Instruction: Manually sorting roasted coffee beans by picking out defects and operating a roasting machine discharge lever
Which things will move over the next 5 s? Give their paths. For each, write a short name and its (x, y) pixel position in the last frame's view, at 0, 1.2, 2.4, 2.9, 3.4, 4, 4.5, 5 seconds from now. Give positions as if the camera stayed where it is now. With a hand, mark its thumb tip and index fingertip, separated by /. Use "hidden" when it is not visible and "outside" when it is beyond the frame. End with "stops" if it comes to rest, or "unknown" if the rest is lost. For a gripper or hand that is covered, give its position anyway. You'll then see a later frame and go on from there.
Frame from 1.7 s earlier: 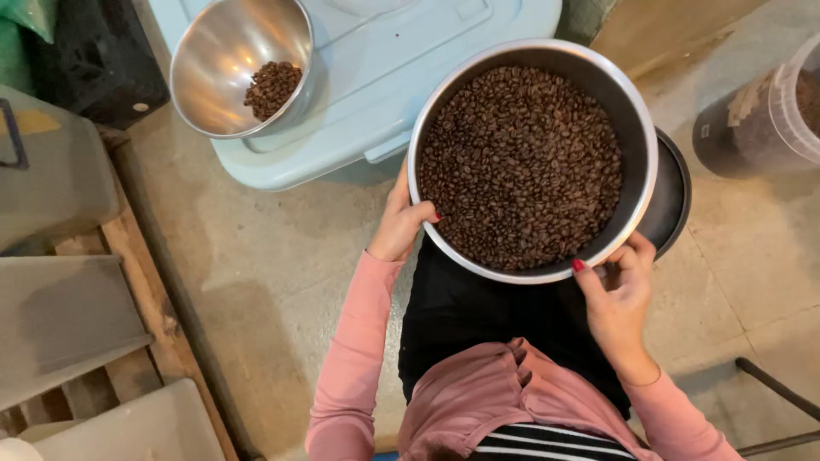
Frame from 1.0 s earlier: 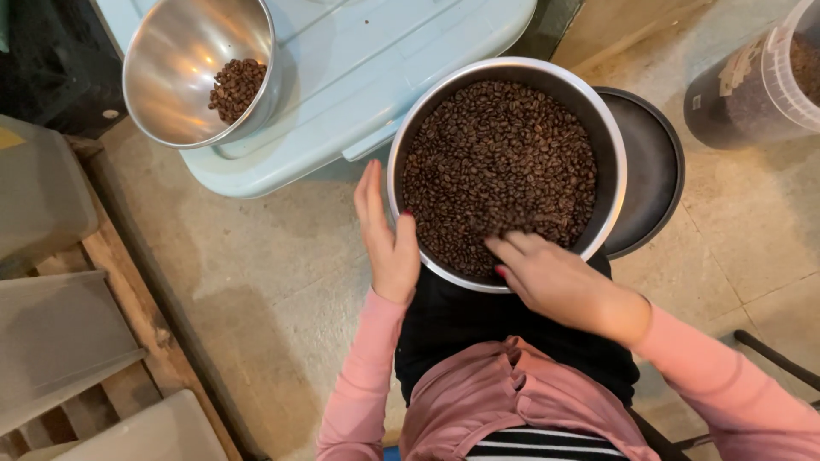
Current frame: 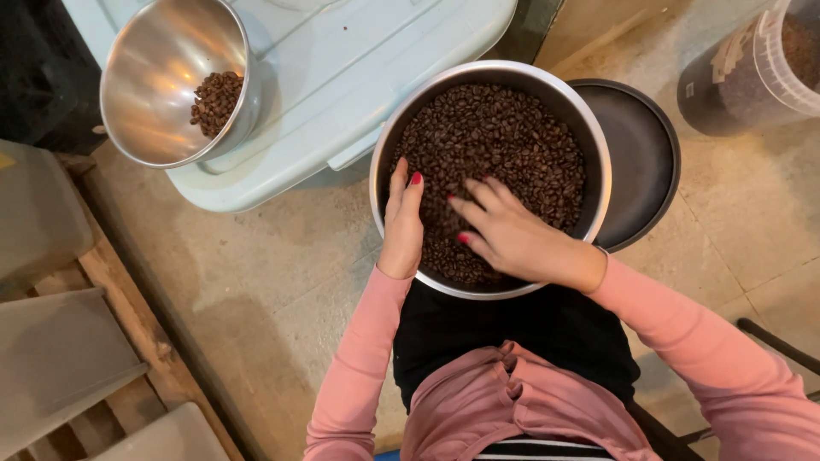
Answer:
right hand: (465, 232)/(453, 201) (479, 146)/(467, 141) (453, 164)/(445, 159) (461, 169)/(441, 167) (454, 172)/(442, 172) (480, 154)/(465, 151) (465, 177)/(447, 169) (471, 200)/(456, 196)

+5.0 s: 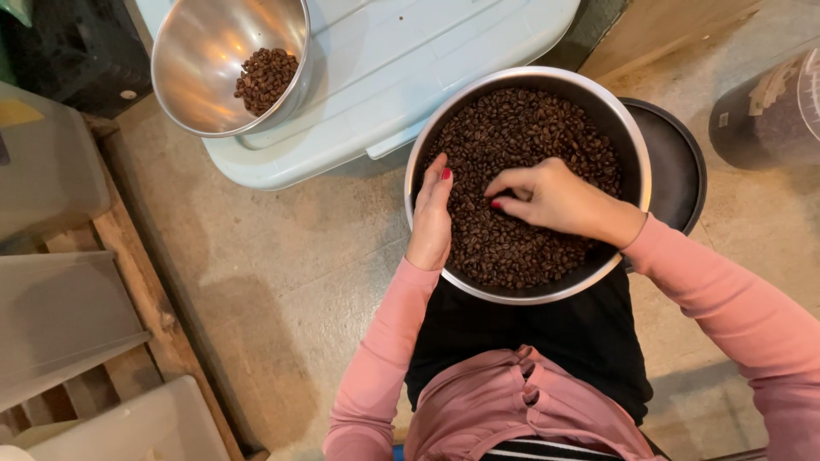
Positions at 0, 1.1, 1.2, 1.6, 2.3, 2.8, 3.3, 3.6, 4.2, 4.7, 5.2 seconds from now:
small stainless steel bowl: (231, 59) (231, 59) (231, 59) (231, 59) (221, 53) (278, 46) (277, 56) stops
left hand: (449, 167)/(444, 148) (446, 162)/(445, 146) (443, 164)/(445, 145) (443, 167)/(445, 147) (303, 114)/(269, 84) (335, 136)/(330, 117) (428, 223)/(416, 172) (473, 175)/(442, 176) (451, 134)/(460, 147) (423, 159)/(445, 156) (417, 191)/(415, 154)
right hand: (506, 201)/(491, 196) (506, 198)/(488, 212) (485, 220)/(467, 223) (477, 227)/(460, 223) (484, 170)/(483, 194) (238, 66)/(235, 63) (532, 137)/(517, 110) (547, 151)/(550, 144) (511, 131)/(508, 141) (565, 167)/(544, 150) (538, 138)/(522, 130)

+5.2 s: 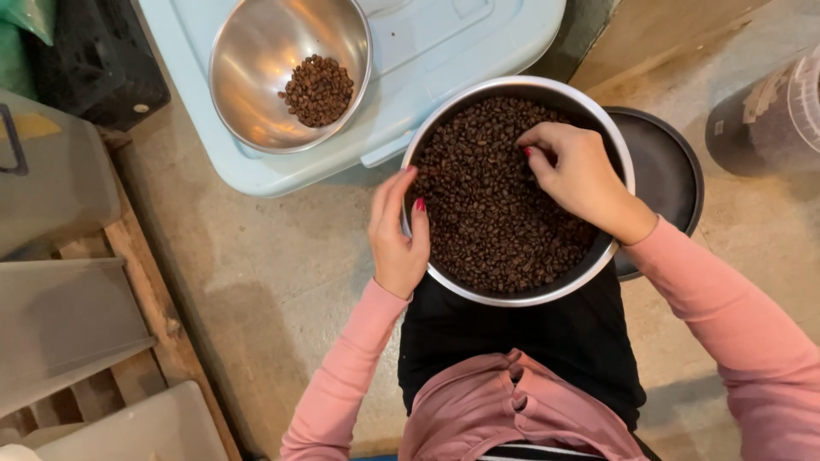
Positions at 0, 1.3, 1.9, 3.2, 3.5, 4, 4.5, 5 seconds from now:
large metal pot of roasted coffee beans: (516, 191) (528, 179) (565, 200) (535, 155) (491, 103) (440, 70) (426, 44) (426, 44)
left hand: (419, 201)/(416, 166) (433, 211)/(434, 169) (472, 214)/(466, 177) (431, 204)/(434, 178) (419, 166)/(420, 155) (367, 140)/(391, 145) (408, 209)/(405, 193) (442, 221)/(443, 218)
right hand: (534, 149)/(519, 142) (551, 229)/(535, 211) (521, 185)/(519, 174) (584, 215)/(605, 188) (571, 137)/(554, 114) (532, 62)/(504, 58) (530, 185)/(551, 152) (716, 263)/(731, 246)

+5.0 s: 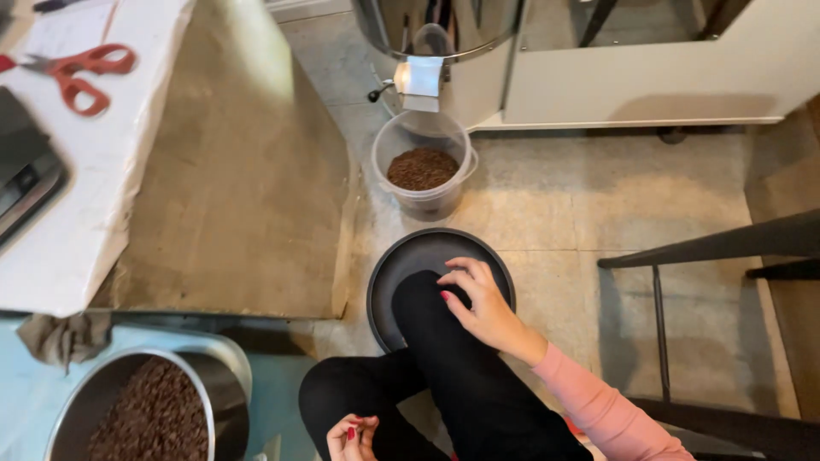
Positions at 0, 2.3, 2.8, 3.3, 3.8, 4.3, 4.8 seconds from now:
right hand: (448, 298)/(440, 283) outside outside (558, 223)/(551, 220) (462, 332)/(468, 339) (451, 316)/(464, 324) (475, 317)/(489, 325)

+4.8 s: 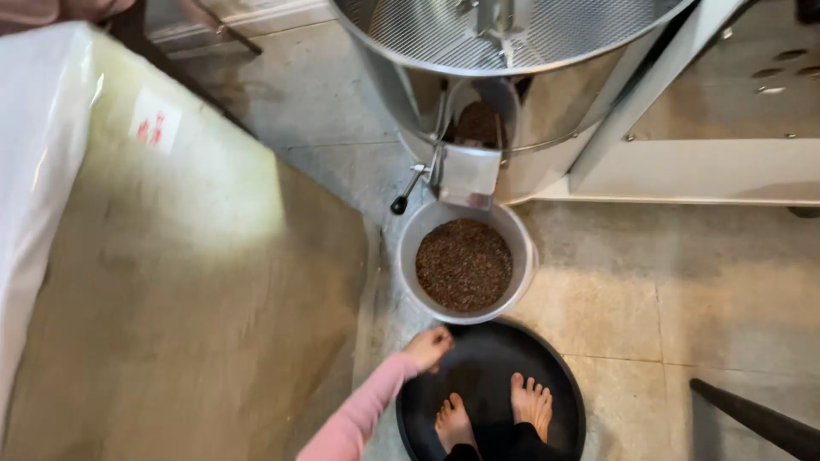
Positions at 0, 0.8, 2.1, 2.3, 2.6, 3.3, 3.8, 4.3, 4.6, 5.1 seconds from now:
clear plastic bucket with coffee beans: (465, 260) (465, 260) (465, 260) (465, 260) (465, 260) (490, 258) (554, 289) (540, 327) stops
metal discharge lever with black knob: (406, 192) (406, 192) (450, 206) stops
left hand: (448, 344)/(449, 348) (521, 423)/(522, 419) (548, 425)/(535, 400) (548, 428)/(534, 412) (552, 430)/(539, 410) (551, 420)/(540, 397) outside/(514, 454) outside outside outside
right hand: (516, 370)/(532, 377) (552, 375)/(559, 378) (506, 163)/(496, 169) (506, 157)/(494, 156) (512, 147)/(499, 147) (476, 305)/(499, 289) (552, 350)/(567, 335) outside outside outside

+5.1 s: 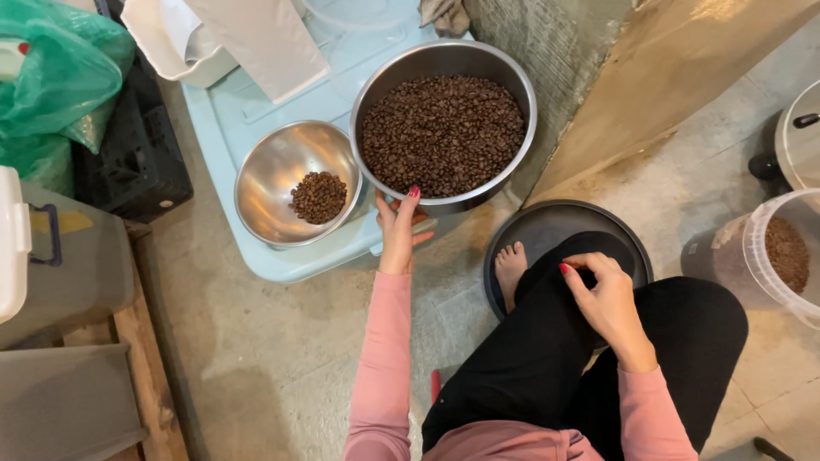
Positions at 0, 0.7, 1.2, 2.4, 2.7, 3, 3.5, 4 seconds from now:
large metal pot of roasted coffee beans: (443, 124) (448, 131) (526, 242) (536, 248) (536, 250) (536, 248) (533, 251) (527, 250)
left hand: (418, 187)/(375, 189) (420, 204)/(372, 187) (471, 327)/(443, 275) (485, 323)/(436, 271) (487, 321)/(437, 272) (489, 322)/(437, 274) (480, 314)/(435, 269) (478, 314)/(435, 268)
right hand: (564, 268)/(564, 261) (526, 158)/(539, 157) (599, 306)/(610, 304) (533, 251)/(503, 242) (579, 226)/(549, 214) (561, 256)/(543, 238) (503, 236)/(495, 228) (487, 237)/(481, 230)

